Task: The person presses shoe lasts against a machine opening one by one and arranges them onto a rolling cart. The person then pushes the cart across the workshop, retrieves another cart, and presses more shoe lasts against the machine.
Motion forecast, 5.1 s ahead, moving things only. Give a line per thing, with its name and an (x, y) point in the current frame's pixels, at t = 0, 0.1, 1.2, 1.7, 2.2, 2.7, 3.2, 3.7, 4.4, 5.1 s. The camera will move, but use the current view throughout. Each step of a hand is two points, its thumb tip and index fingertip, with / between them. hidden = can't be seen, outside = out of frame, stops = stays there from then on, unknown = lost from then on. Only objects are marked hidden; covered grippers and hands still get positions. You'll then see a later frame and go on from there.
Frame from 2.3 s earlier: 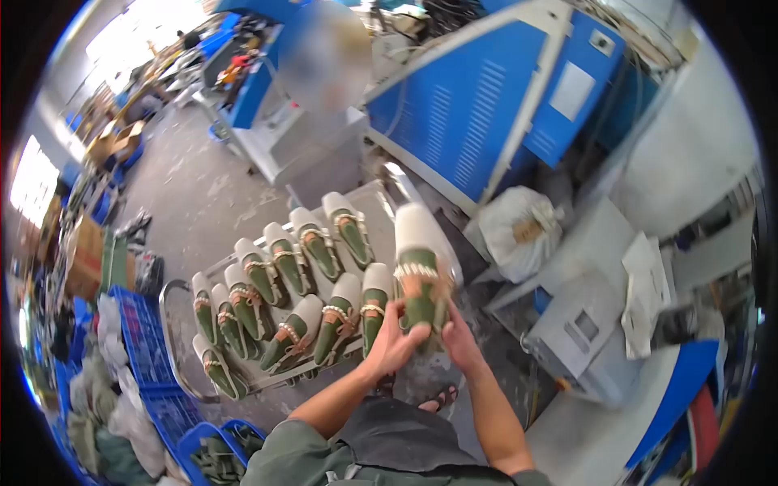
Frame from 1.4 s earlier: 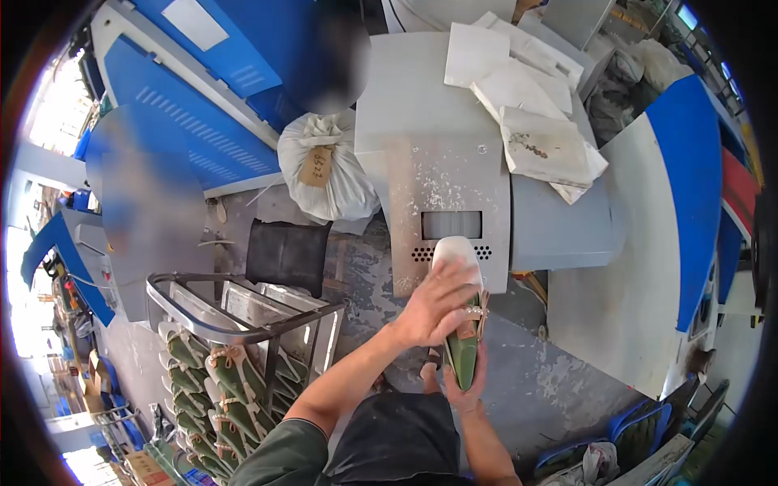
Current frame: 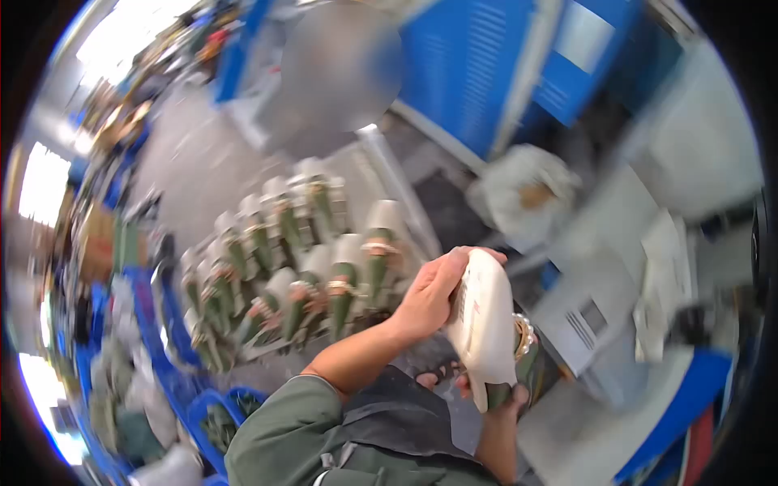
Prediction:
cream shoe on green last: (489, 330) (439, 313) (355, 173) stops
cream shoe on green last: (321, 199) (321, 199) (491, 281) (573, 342) (578, 339) (550, 327) (306, 214) (321, 185) stops
cream shoe on green last: (286, 217) (286, 217) (286, 217) (286, 217) (286, 217) (286, 217) (289, 218) (308, 243) (562, 344) (562, 341)
left hand: (456, 246)/(496, 261) (377, 232)/(417, 235) (507, 227)/(514, 206) (583, 338)/(591, 335) (589, 330)/(591, 334) (577, 319)/(581, 258) (282, 229)/(276, 235) (292, 245)/(282, 229) (589, 331)/(602, 320) (586, 329)/(589, 332)
right hand: (521, 384)/(475, 352) (479, 375)/(441, 339) (502, 343)/(484, 315) (537, 369)/(562, 364) (551, 369)/(571, 362) (551, 378)/(513, 349) (309, 239)/(317, 227) (319, 241)/(316, 242) (533, 368)/(553, 367) (539, 360)/(556, 362)

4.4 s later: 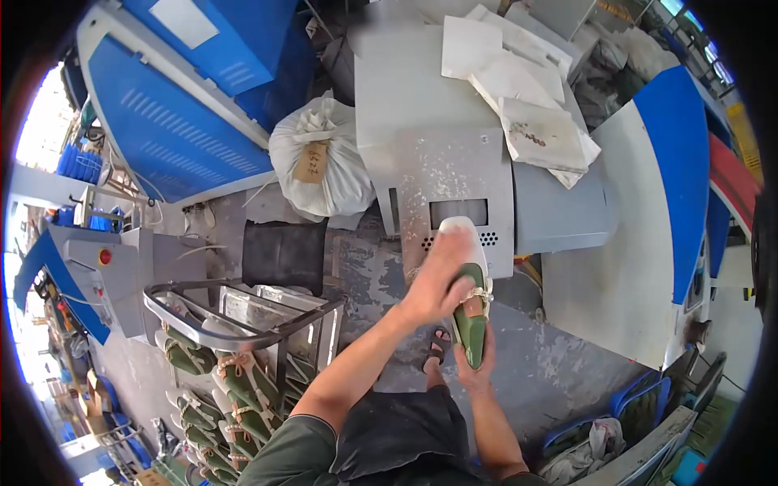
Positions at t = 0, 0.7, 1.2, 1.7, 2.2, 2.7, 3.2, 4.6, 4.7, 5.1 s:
cream shoe on green last: (466, 293) (467, 283) (298, 430) (198, 403) (188, 385) stops
cream shoe on green last: (196, 418) (196, 418) (196, 418) (201, 422) (203, 432) (422, 321) (472, 277) (190, 427) (192, 416) (192, 409)
cream shoe on green last: (235, 377) (235, 377) (235, 377) (235, 377) (235, 377) (235, 377) (235, 377) (235, 377) (242, 384) (248, 403)
left hand: (466, 273)/(472, 241) (468, 264)/(481, 256) (198, 440)/(208, 400) (212, 425)/(207, 432) (179, 470)/(175, 450) (403, 269)/(397, 237) (477, 276)/(488, 263) (197, 430)/(191, 426) (197, 417)/(194, 415) (195, 407)/(181, 394)
right hand: (455, 348)/(481, 321) (451, 338)/(479, 313) (381, 439)/(324, 433) (200, 424)/(193, 402) (213, 442)/(221, 428) (429, 381)/(452, 347) (464, 342)/(493, 313) (259, 429)/(244, 400) (259, 421)/(258, 399) (278, 440)/(274, 418)

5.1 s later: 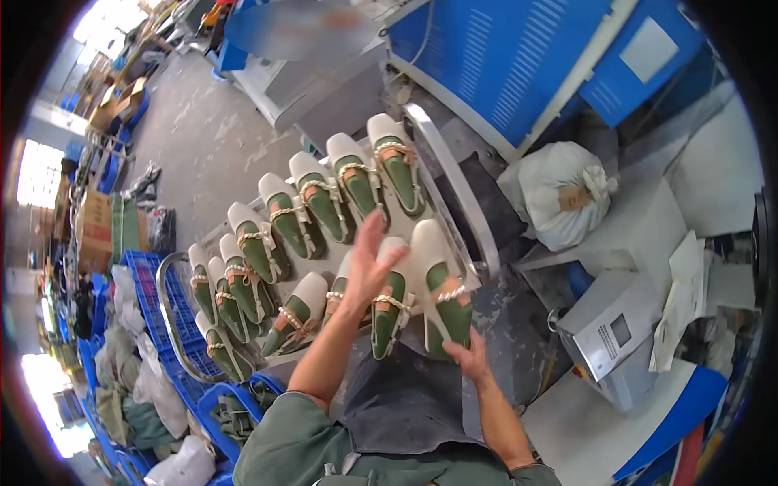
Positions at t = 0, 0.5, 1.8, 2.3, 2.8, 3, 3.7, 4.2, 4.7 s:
cream shoe on green last: (442, 290) (590, 359) (573, 369) (447, 255) stops
cream shoe on green last: (390, 301) (390, 301) (390, 301) (391, 288) (437, 320) (525, 333) (597, 352) (599, 349) (570, 360)
left hand: (402, 246)/(378, 212) (614, 330)/(615, 316) (612, 361)/(615, 304) (403, 314)/(370, 283) (421, 365)/(404, 320) (563, 292)/(563, 249) (616, 352)/(616, 353) (615, 348)/(616, 348) (574, 368)/(582, 307)
right hand: (445, 345)/(447, 322) (565, 393)/(574, 377) (537, 410)/(540, 379) (428, 297)/(460, 277) (435, 364)/(434, 346) (525, 366)/(505, 347) (563, 377)/(579, 373) (572, 371)/(582, 369) (559, 421)/(546, 379)

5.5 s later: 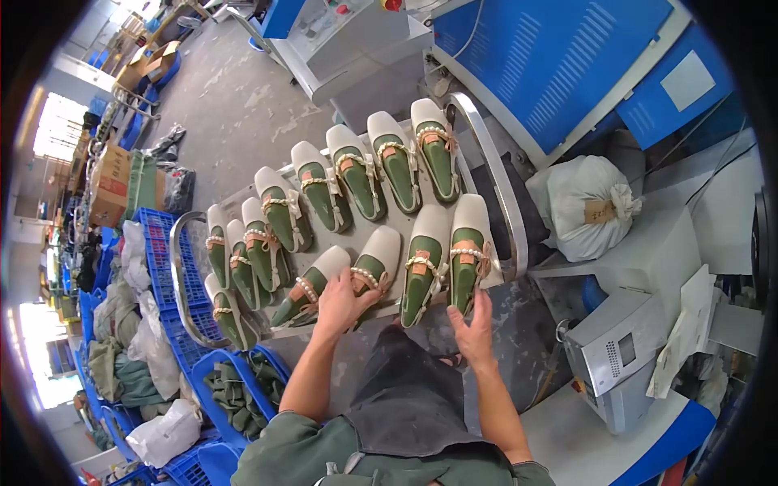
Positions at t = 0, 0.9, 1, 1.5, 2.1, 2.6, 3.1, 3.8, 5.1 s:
cream shoe on green last: (371, 272) (387, 314) (436, 331) (583, 363) (600, 362) (605, 362) (564, 349) (381, 276) (381, 276)
cream shoe on green last: (310, 287) (310, 287) (310, 287) (310, 287) (310, 287) (310, 287) (310, 287) (313, 289) (574, 318)
left hand: (375, 289)/(351, 270) (384, 358)/(366, 307) (408, 361)/(403, 300) (620, 337)/(619, 327) (617, 364)/(620, 362) (626, 366)/(634, 353) (564, 421)/(558, 325) (340, 279)/(319, 255) (583, 292)/(577, 286)
right hand: (450, 312)/(477, 287) (419, 375)/(423, 345) (435, 378)/(430, 355) (554, 399)/(577, 385) (576, 383)/(593, 382) (584, 383)/(586, 375) (520, 424)/(561, 371) (427, 356)/(443, 324) (519, 400)/(568, 354)

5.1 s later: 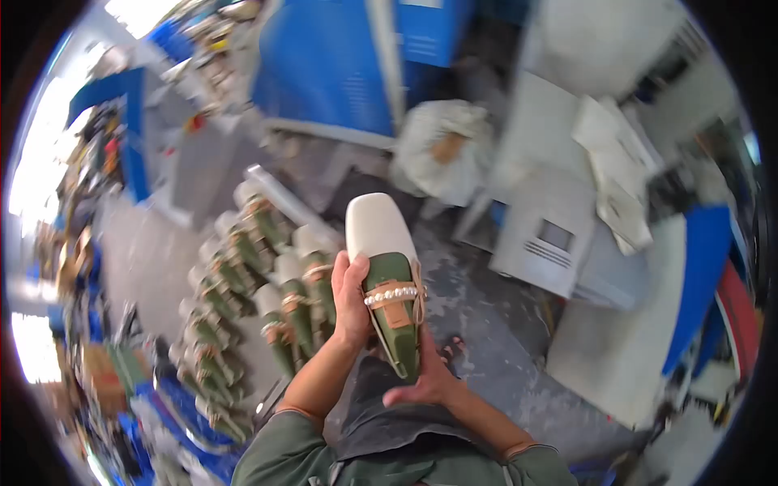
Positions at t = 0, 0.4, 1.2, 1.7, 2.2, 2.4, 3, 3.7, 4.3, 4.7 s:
cream shoe on green last: (388, 283) (538, 292) (544, 275) (534, 294) (241, 389) (260, 380) (262, 367) stops
cream shoe on green last: (208, 327) (208, 327) (208, 327) (208, 327) (208, 327) (208, 327) (208, 350) (509, 290) (547, 275) (544, 276)
left hand: (362, 261)/(369, 256) (557, 245)/(558, 233) (559, 264)/(562, 265) (552, 284)/(530, 226) (256, 410)/(230, 390) (266, 392)/(254, 372) (217, 369)/(215, 358) (507, 229)/(506, 223) (558, 262)/(564, 260) (558, 258)/(563, 259)
right hand: (388, 382)/(415, 315) (519, 342)/(543, 321) (524, 313)/(552, 298) (551, 347)/(516, 316) (314, 432)/(286, 411) (308, 411)/(289, 390) (283, 387)/(279, 366) (494, 345)/(522, 318) (526, 314)/(551, 299) (529, 310)/(551, 301)

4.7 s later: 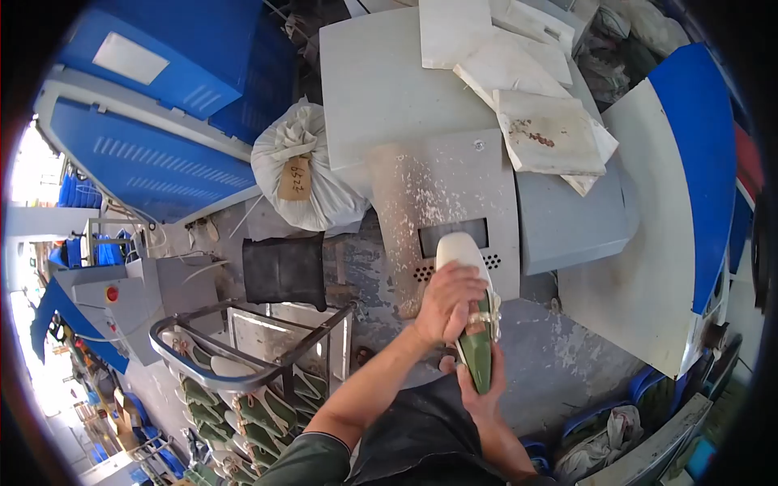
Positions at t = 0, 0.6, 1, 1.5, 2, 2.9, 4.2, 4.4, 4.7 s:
cream shoe on green last: (468, 312) outside (208, 433) (219, 427) stops
cream shoe on green last: (243, 470) (243, 470) (246, 474) (237, 482) (267, 445) (465, 314) (232, 472) (232, 478) outside
cream shoe on green last: outside outside outside outside hidden hidden outside (263, 480) outside
left hand: (466, 303)/(480, 293) outside/(216, 459) outside outside (188, 441)/(186, 412) (464, 308)/(474, 296) outside outside outside
right hand: (460, 369)/(489, 342) outside (227, 468)/(200, 439) (232, 484)/(221, 470) outside/(288, 447) (460, 371)/(488, 338) (268, 484)/(243, 484) outside outside

